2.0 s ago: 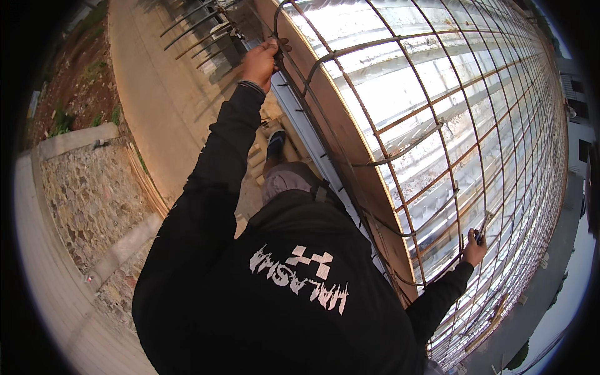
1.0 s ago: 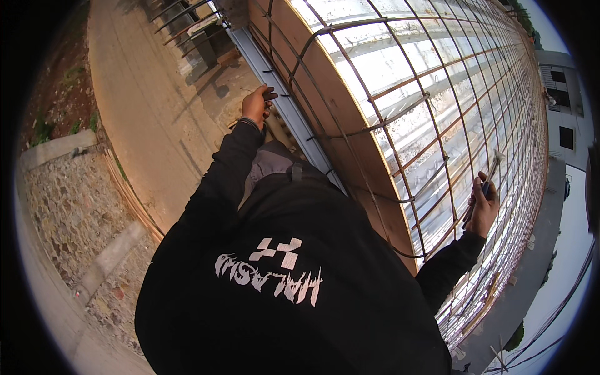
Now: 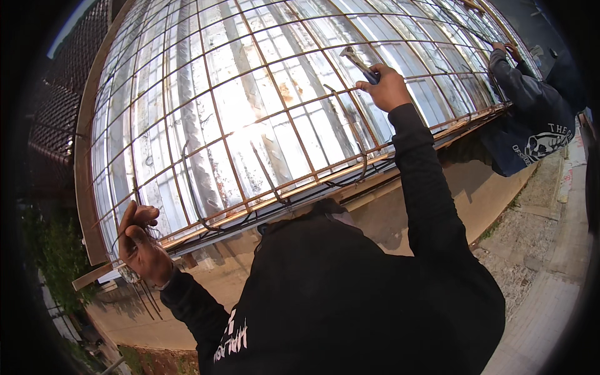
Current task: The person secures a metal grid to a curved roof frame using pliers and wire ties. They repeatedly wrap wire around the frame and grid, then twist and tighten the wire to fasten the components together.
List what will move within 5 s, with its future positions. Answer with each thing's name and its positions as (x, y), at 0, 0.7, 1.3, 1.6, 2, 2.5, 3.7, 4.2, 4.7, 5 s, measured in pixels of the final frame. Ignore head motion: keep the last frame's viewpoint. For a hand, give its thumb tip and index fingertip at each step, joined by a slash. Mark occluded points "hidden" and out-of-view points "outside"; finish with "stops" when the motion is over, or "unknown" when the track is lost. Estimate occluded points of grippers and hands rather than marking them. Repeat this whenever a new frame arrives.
bundle of thin tie wire: (145, 230) (313, 101) (418, 135) (415, 144) (421, 135) (407, 138) (406, 158) (404, 153) (402, 149) (403, 145)
left hand: (128, 232)/(131, 206) (313, 84)/(331, 78) (404, 71)/(419, 83) (412, 94)/(414, 77) (403, 91)/(409, 92) (395, 87)/(399, 87) (406, 181)/(393, 154) (404, 163)/(392, 161) (397, 154)/(392, 156) (389, 156)/(384, 148)
right hand: (358, 84)/(372, 73) (314, 123)/(306, 106) (416, 119)/(410, 123) (423, 133)/(417, 132) (428, 141)/(423, 127) (419, 128)/(409, 125) (408, 161)/(407, 157) (404, 154)/(402, 152) stops

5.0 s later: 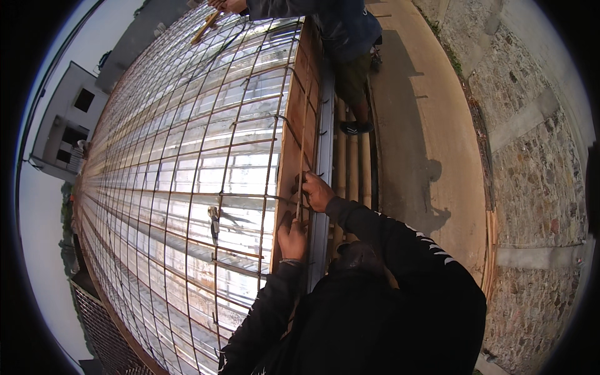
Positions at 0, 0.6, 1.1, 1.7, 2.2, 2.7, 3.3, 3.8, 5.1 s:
bundle of thin tie wire: (301, 188) (309, 192) (303, 197) (306, 198) (307, 195) (306, 198) (310, 193) (310, 199) (321, 202)
left hand: (296, 218)/(292, 213) (304, 216)/(294, 209) (295, 214)/(298, 220) (288, 208)/(295, 218) (287, 210)/(294, 214) (289, 212)/(299, 209) (288, 209)/(299, 213) (286, 208)/(299, 212) (297, 213)/(308, 215)
right hand: (308, 192)/(303, 192) (310, 191)/(303, 190) (303, 198)/(297, 199) (308, 199)/(302, 198) (304, 196)/(299, 194) (305, 198)/(299, 193) (309, 191)/(312, 196) (305, 193)/(304, 195) (319, 189)/(318, 197)

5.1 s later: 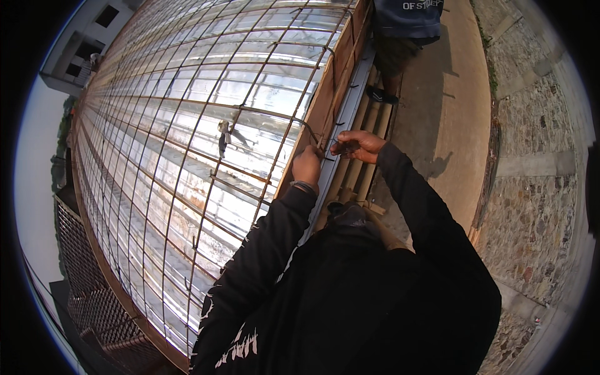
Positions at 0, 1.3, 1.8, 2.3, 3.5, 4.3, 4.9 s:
bundle of thin tie wire: (338, 147) (342, 160) (332, 146) (327, 142) (340, 153) (343, 149) (328, 144)
left hand: (311, 151)/(320, 156) (312, 150)/(322, 158) (322, 149)/(324, 158) (331, 149)/(329, 154) (333, 150)/(340, 146) (332, 145)/(340, 149) (324, 149)/(327, 159)
right hand: (342, 133)/(338, 141) (345, 166)/(344, 162) (336, 142)/(332, 148) (327, 138)/(334, 139) (328, 141)/(325, 146) (333, 134)/(333, 135) (333, 141)/(330, 138)

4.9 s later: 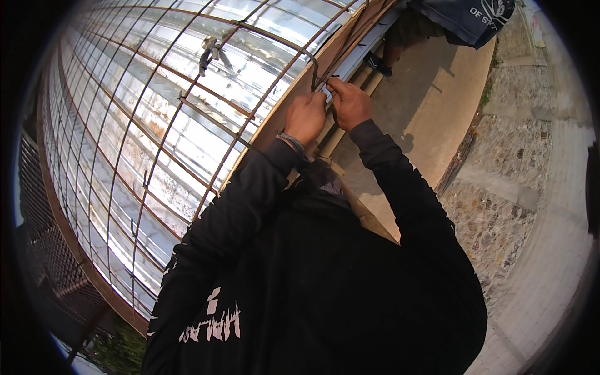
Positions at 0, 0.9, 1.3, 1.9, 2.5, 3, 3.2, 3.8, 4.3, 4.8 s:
blue-handled pliers: (208, 53) (208, 53) (208, 53) (208, 53) (208, 53) (208, 53) (208, 53) (208, 53) (210, 60) (278, 22)
bundle of thin tie wire: (327, 92) (326, 82) (330, 91) (351, 94) (350, 75) (330, 84) (333, 102) (348, 102) (339, 109) (336, 114)
left hand: (322, 96)/(321, 107) (327, 91)/(333, 96) (362, 85)/(363, 93) (373, 74)/(377, 79) (387, 58)/(362, 71) (349, 88)/(358, 90) (334, 118)/(326, 115) (339, 82)/(349, 83) (341, 93)/(347, 91) (332, 97)/(340, 91)
right hand: (333, 90)/(331, 86) (330, 91)/(330, 85) (321, 93)/(319, 94) (331, 103)/(336, 91) (339, 88)/(335, 76) (331, 82)/(342, 91) (337, 75)/(334, 94) (346, 83)/(342, 85) (199, 65)/(212, 35) (234, 25)/(232, 37)

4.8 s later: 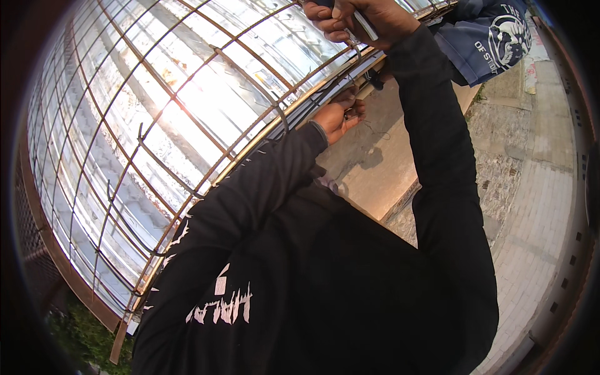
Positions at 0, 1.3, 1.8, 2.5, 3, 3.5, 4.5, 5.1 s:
blue-handled pliers: (349, 13) (365, 106) (375, 109) (368, 113) (367, 124) (368, 117) (379, 109) (378, 107)
left hand: (353, 96)/(360, 93) (360, 101)/(354, 95) (360, 106)/(356, 99) (368, 89)/(371, 98) (377, 100)/(379, 109) (377, 96)/(376, 106) (382, 90)/(381, 98) (378, 85)/(380, 89)
right hand: outside/(304, 8) (370, 126)/(366, 107) (392, 127)/(373, 115) (374, 137)/(385, 128) (370, 149)/(371, 147) (379, 148)/(378, 148) (395, 128)/(399, 113) (394, 126)/(383, 110)

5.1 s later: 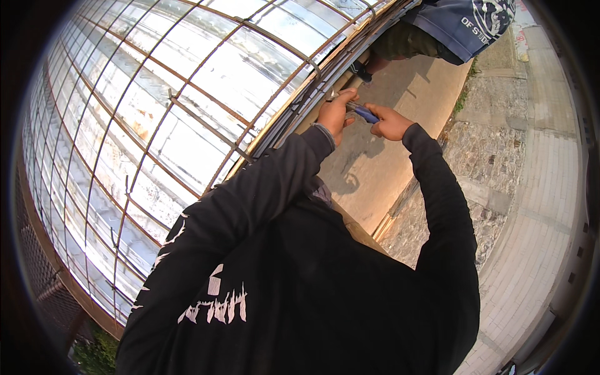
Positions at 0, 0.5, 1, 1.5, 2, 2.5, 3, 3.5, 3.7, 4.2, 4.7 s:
blue-handled pliers: (356, 109) (351, 122) (356, 86) (346, 133) (352, 125) (342, 119) (338, 117) (334, 121) (335, 124) (336, 116) (344, 111)
bundle of thin tie wire: hidden hidden hidden hidden hidden (332, 116) hidden hidden hidden hidden (322, 103)
left hand: (350, 89)/(354, 91) (346, 96)/(351, 102) (365, 99)/(365, 105) (346, 99)/(355, 109) (352, 102)/(355, 112) (327, 100)/(336, 111) (328, 108)/(325, 119) stops
right hand: (375, 128)/(361, 112) (356, 147)/(359, 124) (381, 87)/(362, 70) (347, 159)/(344, 150) (365, 155)/(356, 144) (350, 146)/(346, 143) (343, 147)/(335, 127) (338, 151)/(329, 126) (336, 153)/(326, 126) (335, 146)/(327, 121) (344, 137)/(340, 122)

